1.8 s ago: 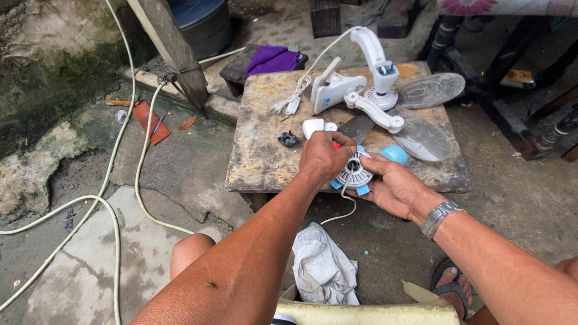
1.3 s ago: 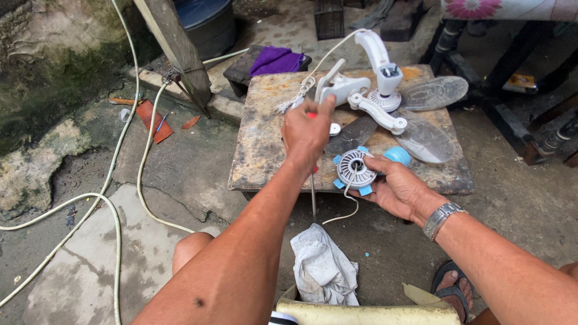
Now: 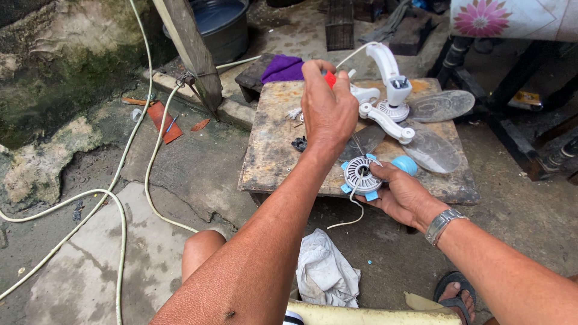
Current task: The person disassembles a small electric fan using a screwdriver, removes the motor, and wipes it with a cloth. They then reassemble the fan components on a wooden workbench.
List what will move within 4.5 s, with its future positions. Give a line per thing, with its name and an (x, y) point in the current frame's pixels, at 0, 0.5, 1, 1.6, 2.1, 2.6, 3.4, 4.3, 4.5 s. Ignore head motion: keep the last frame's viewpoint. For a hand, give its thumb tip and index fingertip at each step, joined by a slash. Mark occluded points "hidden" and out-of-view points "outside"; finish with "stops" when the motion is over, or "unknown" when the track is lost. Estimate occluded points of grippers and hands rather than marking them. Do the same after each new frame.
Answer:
red-handled screwdriver: (331, 82) (351, 85) (373, 83) (373, 88) (372, 78) hidden hidden (368, 86) (389, 87)
left hand: (341, 73)/(328, 68) (365, 75)/(354, 55) (374, 85)/(380, 38) (389, 78)/(380, 60) (382, 81)/(373, 60) (382, 77)/(379, 54) (382, 77)/(375, 63) (386, 76)/(379, 66) (382, 75)/(395, 49)

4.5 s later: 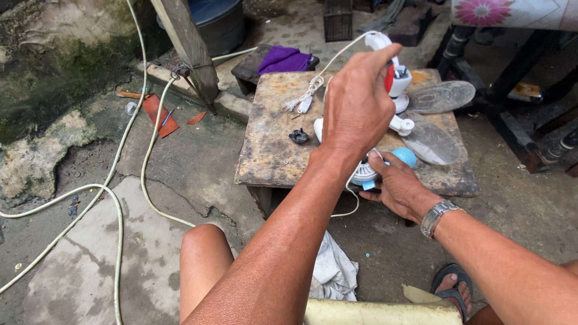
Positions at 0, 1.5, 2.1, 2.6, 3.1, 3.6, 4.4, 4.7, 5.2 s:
red-handled screwdriver: (389, 79) hidden (381, 67) (382, 71) (382, 80) (382, 71) (380, 78) (383, 70) (378, 72)
left hand: (383, 68)/(396, 40) (388, 62)/(383, 48) (387, 68)/(383, 53) (402, 71)/(385, 57) (405, 76)/(384, 61) (393, 70)/(383, 57) (399, 77)/(382, 64) (392, 72)/(388, 50) (392, 72)/(388, 57)

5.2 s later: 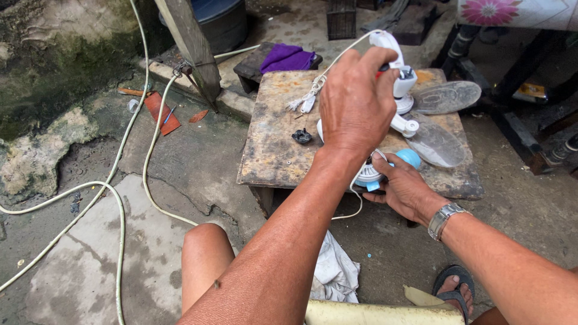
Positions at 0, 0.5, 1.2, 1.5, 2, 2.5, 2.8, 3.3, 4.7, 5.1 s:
red-handled screwdriver: (381, 73) (379, 75) (382, 59) (392, 51) hidden hidden hidden (367, 137) (359, 119) (345, 115)
round white and blue fan motor housing: (369, 173) (369, 174) (369, 165) (376, 161) (386, 160) (385, 151) (373, 151) (386, 153) (389, 135) (382, 128)
left hand: (395, 73)/(391, 58) (392, 77)/(379, 58) (386, 60)/(390, 37) outside (389, 157)/(377, 140) (373, 147)/(367, 137) (361, 143)/(353, 136) (371, 145)/(368, 134) (372, 123)/(368, 120) (365, 115)/(360, 117)
right hand: (375, 155)/(367, 159) (375, 155)/(368, 159) (377, 148)/(368, 153) (386, 149)/(376, 155) (395, 138)/(378, 141) (400, 128)/(379, 126) (406, 128)/(383, 134) (400, 129)/(370, 145) (404, 102)/(369, 121) (427, 106)/(398, 107)

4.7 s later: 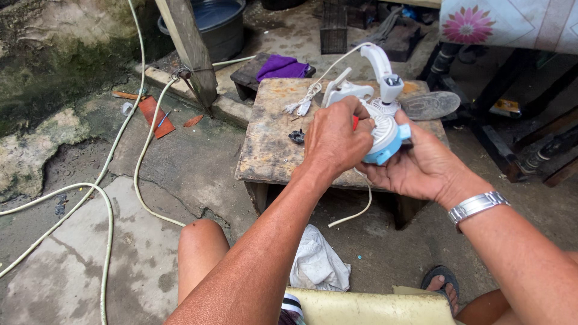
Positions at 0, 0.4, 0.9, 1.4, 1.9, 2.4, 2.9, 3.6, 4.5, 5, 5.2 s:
red-handled screwdriver: (355, 122) (343, 117) (345, 120) (340, 116) (345, 117) (360, 123) (290, 193) (292, 200) (294, 197) (302, 162) (300, 163)
round white and blue fan motor housing: (382, 138) (376, 131) (375, 137) (369, 131) (375, 134) (382, 139) (395, 139) (406, 129) (404, 127) (395, 137) (392, 138)
left hand: (367, 125)/(364, 123) (361, 118)/(356, 120) (361, 123)/(357, 121) (354, 119)/(349, 117) (363, 120)/(357, 115) (376, 130)/(369, 118) (388, 133)/(380, 120) (399, 132)/(390, 116) (402, 130)/(383, 118) (381, 136)/(382, 123) (373, 134)/(376, 122)
right hand: (396, 108)/(364, 125) (417, 112)/(391, 112) (433, 107)/(393, 113) (418, 115)/(393, 133) (403, 117)/(380, 117) (397, 109)/(369, 117) (404, 108)/(384, 108) (420, 100)/(388, 103) (416, 98)/(385, 101) (402, 103)/(371, 113) (401, 101)/(368, 109)

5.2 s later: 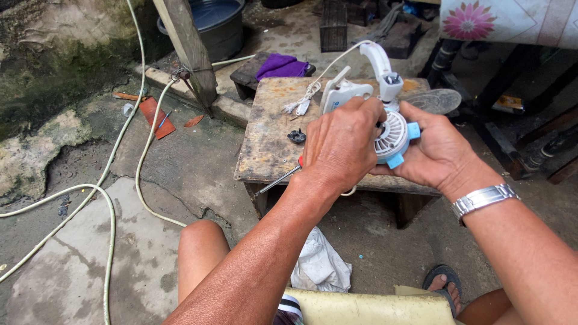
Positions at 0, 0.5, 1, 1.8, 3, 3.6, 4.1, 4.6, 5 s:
red-handled screwdriver: (300, 162) (286, 166) (291, 158) (275, 179) (266, 187) (357, 120) hidden hidden hidden
round white and blue fan motor housing: (392, 136) (367, 130) (375, 135) (385, 139) (377, 132) (383, 135) (386, 142) (378, 142) (381, 148)
left hand: (373, 133)/(376, 121) (355, 125)/(347, 119) (366, 127)/(360, 115) (376, 128)/(368, 120) (367, 124)/(366, 114) (372, 121)/(365, 121) (370, 126)/(366, 122) (361, 125)/(346, 134) (371, 138)/(360, 133)
right hand: (401, 99)/(368, 108) (415, 121)/(418, 149) (403, 117)/(369, 146) (417, 118)/(379, 120) (374, 154)/(359, 153) (427, 116)/(390, 118) (405, 113)/(367, 117) (396, 132)/(381, 118) (404, 127)/(373, 129)

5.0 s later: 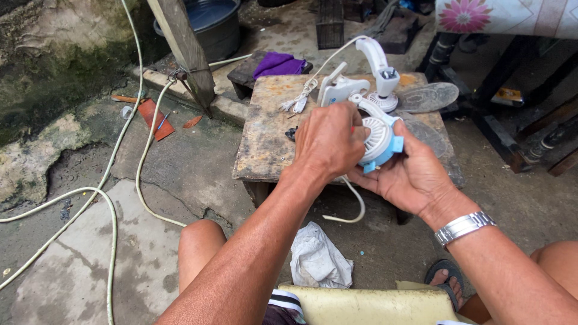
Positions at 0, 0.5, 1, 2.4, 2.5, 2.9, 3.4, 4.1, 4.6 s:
red-handled screwdriver: hidden (341, 136) (282, 186) hidden hidden (300, 172) (295, 184) (301, 187) (292, 186)
round white and blue fan motor housing: (377, 144) (376, 157) (372, 165) (360, 170) (360, 169) (361, 167) (360, 167) (359, 166) (356, 158)
small white cone-shaped fan joint cover: hidden (315, 125) (315, 125) (331, 129) (330, 128) (330, 120) (311, 109) (306, 107) (290, 107)
left hand: (366, 134)/(355, 129) (361, 135)/(355, 126) (299, 136)/(303, 135) (315, 148)/(317, 124) (315, 147)/(315, 125) (328, 132)/(322, 126) (291, 122)/(317, 113) (291, 122)/(317, 114) (278, 121)/(303, 110)
right hand: (399, 121)/(368, 124) (384, 136)/(366, 137) (381, 148)/(367, 150) (367, 158)/(358, 160) (367, 156)/(357, 160) (367, 155)/(357, 159) (367, 155)/(358, 159) (367, 154)/(358, 160) (366, 144)/(359, 153)

